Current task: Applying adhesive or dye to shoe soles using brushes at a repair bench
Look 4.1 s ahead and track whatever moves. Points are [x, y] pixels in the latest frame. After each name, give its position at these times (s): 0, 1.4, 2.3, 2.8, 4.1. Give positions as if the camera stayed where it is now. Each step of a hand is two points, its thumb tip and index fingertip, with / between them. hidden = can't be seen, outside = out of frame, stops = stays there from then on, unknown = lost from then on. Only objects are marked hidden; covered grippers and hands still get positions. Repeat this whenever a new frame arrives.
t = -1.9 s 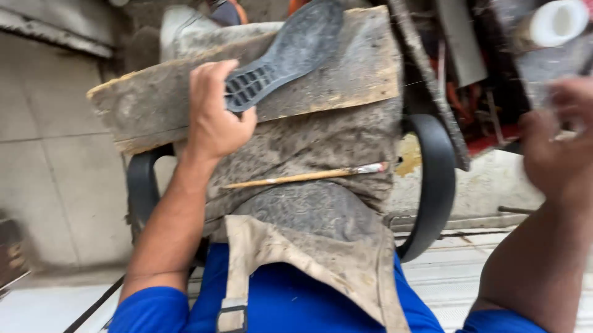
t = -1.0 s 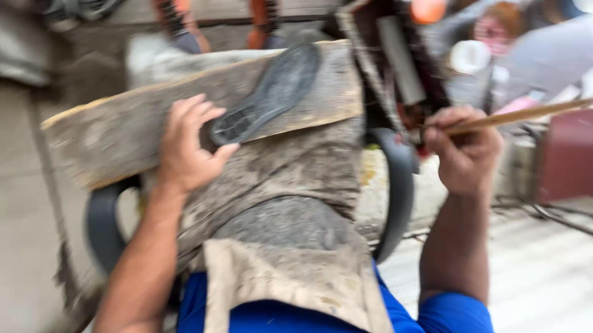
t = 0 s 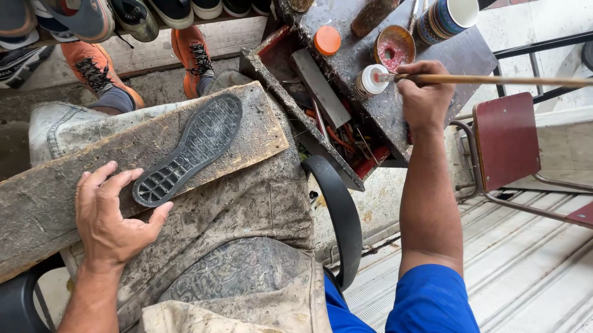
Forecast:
black rubber shoe sole: [193, 153] [219, 181] [221, 186] [218, 185] [209, 192]
long wooden-handled brush: [491, 80] [282, 129] [284, 135] [276, 138] [253, 128]
left hand: [167, 202]/[131, 172] [205, 236]/[193, 208] [217, 228]/[211, 193] [215, 229]/[211, 192] [191, 234]/[202, 189]
right hand: [402, 83]/[406, 71] [221, 134]/[234, 126] [222, 127]/[233, 128] [216, 132]/[229, 131] [206, 128]/[221, 123]

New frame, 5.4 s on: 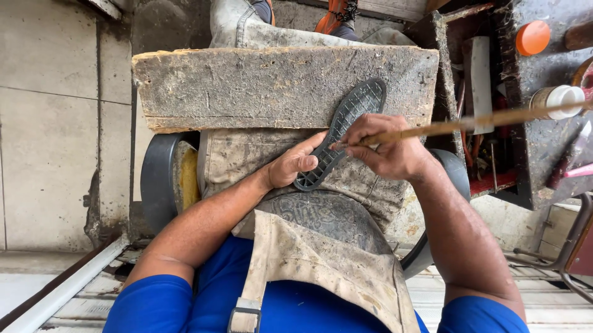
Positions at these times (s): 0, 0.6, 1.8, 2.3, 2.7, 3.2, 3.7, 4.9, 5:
long wooden-handled brush: [468, 123] [489, 91] [521, 76] [501, 97] [582, 134] outside outside [526, 110] [513, 112]
left hand: [323, 154]/[346, 132] [325, 165]/[344, 134] [324, 169]/[345, 133] [316, 164]/[340, 132] [313, 164]/[329, 137] [315, 171]/[338, 140] [310, 168]/[333, 138] [315, 159]/[337, 132] [318, 159]/[339, 133]
right hand: [344, 145]/[352, 144] [381, 87]/[396, 85] [400, 98]/[405, 100] [369, 95]/[380, 91] [478, 68]/[485, 82] outside outside [406, 109]/[424, 105] [399, 108]/[417, 105]

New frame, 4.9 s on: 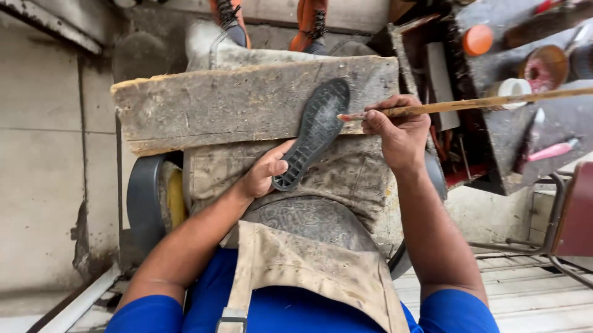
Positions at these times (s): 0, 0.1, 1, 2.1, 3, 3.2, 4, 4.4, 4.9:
long wooden-handled brush: [471, 104] [460, 106] [455, 125] [460, 107] [443, 160] [451, 120] [443, 63] [450, 93] [458, 95]
right hand: [368, 112]/[384, 106] [362, 111]/[378, 107] [356, 119]/[366, 119] [365, 105]/[375, 106] [349, 136]/[357, 137] [354, 110]/[364, 111] [340, 103]/[348, 105] [349, 95]/[361, 95] [358, 106]/[370, 106]

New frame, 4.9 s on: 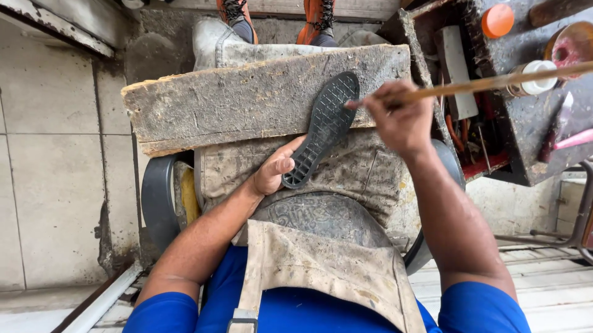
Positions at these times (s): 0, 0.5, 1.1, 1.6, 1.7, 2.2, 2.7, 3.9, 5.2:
black rubber shoe sole: [324, 130] [324, 136] [323, 135] [323, 135] [323, 136] [324, 136] [325, 134] [329, 122] [331, 118]
long wooden-handled brush: [474, 86] [473, 62] [473, 94] [471, 104] [483, 87] [510, 86] outside [566, 142] [436, 177]
left hand: [292, 169]/[318, 137] [292, 170]/[319, 142] [290, 168]/[317, 136] [291, 163]/[318, 134] [290, 162]/[317, 135] [291, 164]/[317, 142] [282, 156]/[311, 143] [293, 149]/[308, 140] [295, 150]/[307, 140]
right hand: [369, 102]/[381, 101] [358, 78]/[370, 77] [369, 117]/[376, 117] [355, 129]/[364, 129] [367, 100]/[383, 96] [377, 73]/[393, 72] outside [538, 110]/[519, 113] [328, 134]/[335, 136]

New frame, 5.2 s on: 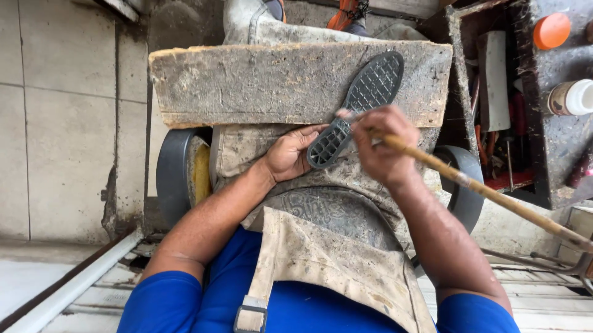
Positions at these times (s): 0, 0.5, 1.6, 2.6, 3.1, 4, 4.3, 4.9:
black rubber shoe sole: [359, 107] [358, 109] [355, 111] [355, 112] [354, 112] [342, 110] [343, 108] [359, 106]
long wooden-handled brush: [468, 182] [465, 141] [486, 108] [497, 91] outside outside outside [489, 151]
left hand: [316, 136]/[330, 127] [315, 136]/[329, 127] [315, 136]/[329, 128] [315, 137]/[328, 129] [313, 137]/[325, 129] [308, 157]/[297, 123] [310, 153]/[299, 122] [326, 160]/[313, 124]
right hand: [358, 123]/[364, 126] [347, 136]/[354, 139] [367, 97]/[378, 96] [377, 89]/[387, 92] [513, 97]/[522, 108] outside outside [403, 153]/[418, 138]

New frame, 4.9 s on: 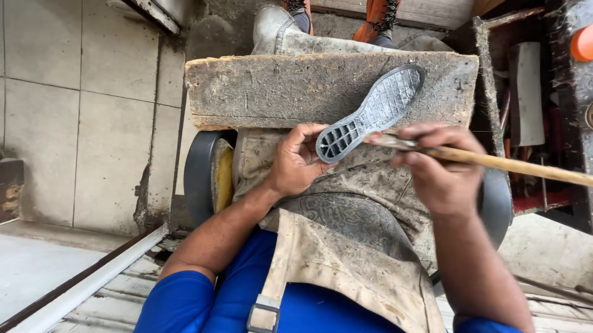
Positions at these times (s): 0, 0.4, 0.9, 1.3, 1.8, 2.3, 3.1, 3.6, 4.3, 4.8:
black rubber shoe sole: [372, 114] [371, 114] [373, 117] [376, 114] [324, 145] [329, 174] [330, 162] [332, 163] [333, 169] [331, 170]
long wooden-handled brush: [500, 163] [456, 173] [473, 172] [472, 179] [555, 190] [530, 157] [500, 177] [483, 220] [529, 133] [484, 195]
left hand: [337, 165]/[326, 129] [339, 166]/[327, 132] [340, 170]/[330, 134] [342, 168]/[333, 130] [293, 77]/[323, 72] [331, 111]/[352, 104] [339, 114]/[347, 103] [341, 118]/[343, 104] [342, 121]/[354, 117] [340, 118]/[353, 113]
right hand: [412, 160]/[427, 146] [361, 154]/[376, 148] [379, 139]/[389, 141] [364, 148]/[380, 150] [446, 151]/[465, 140] [404, 128]/[422, 128] [361, 163]/[376, 166] [363, 165]/[368, 173] [405, 124]/[421, 126] [362, 191]/[371, 197]

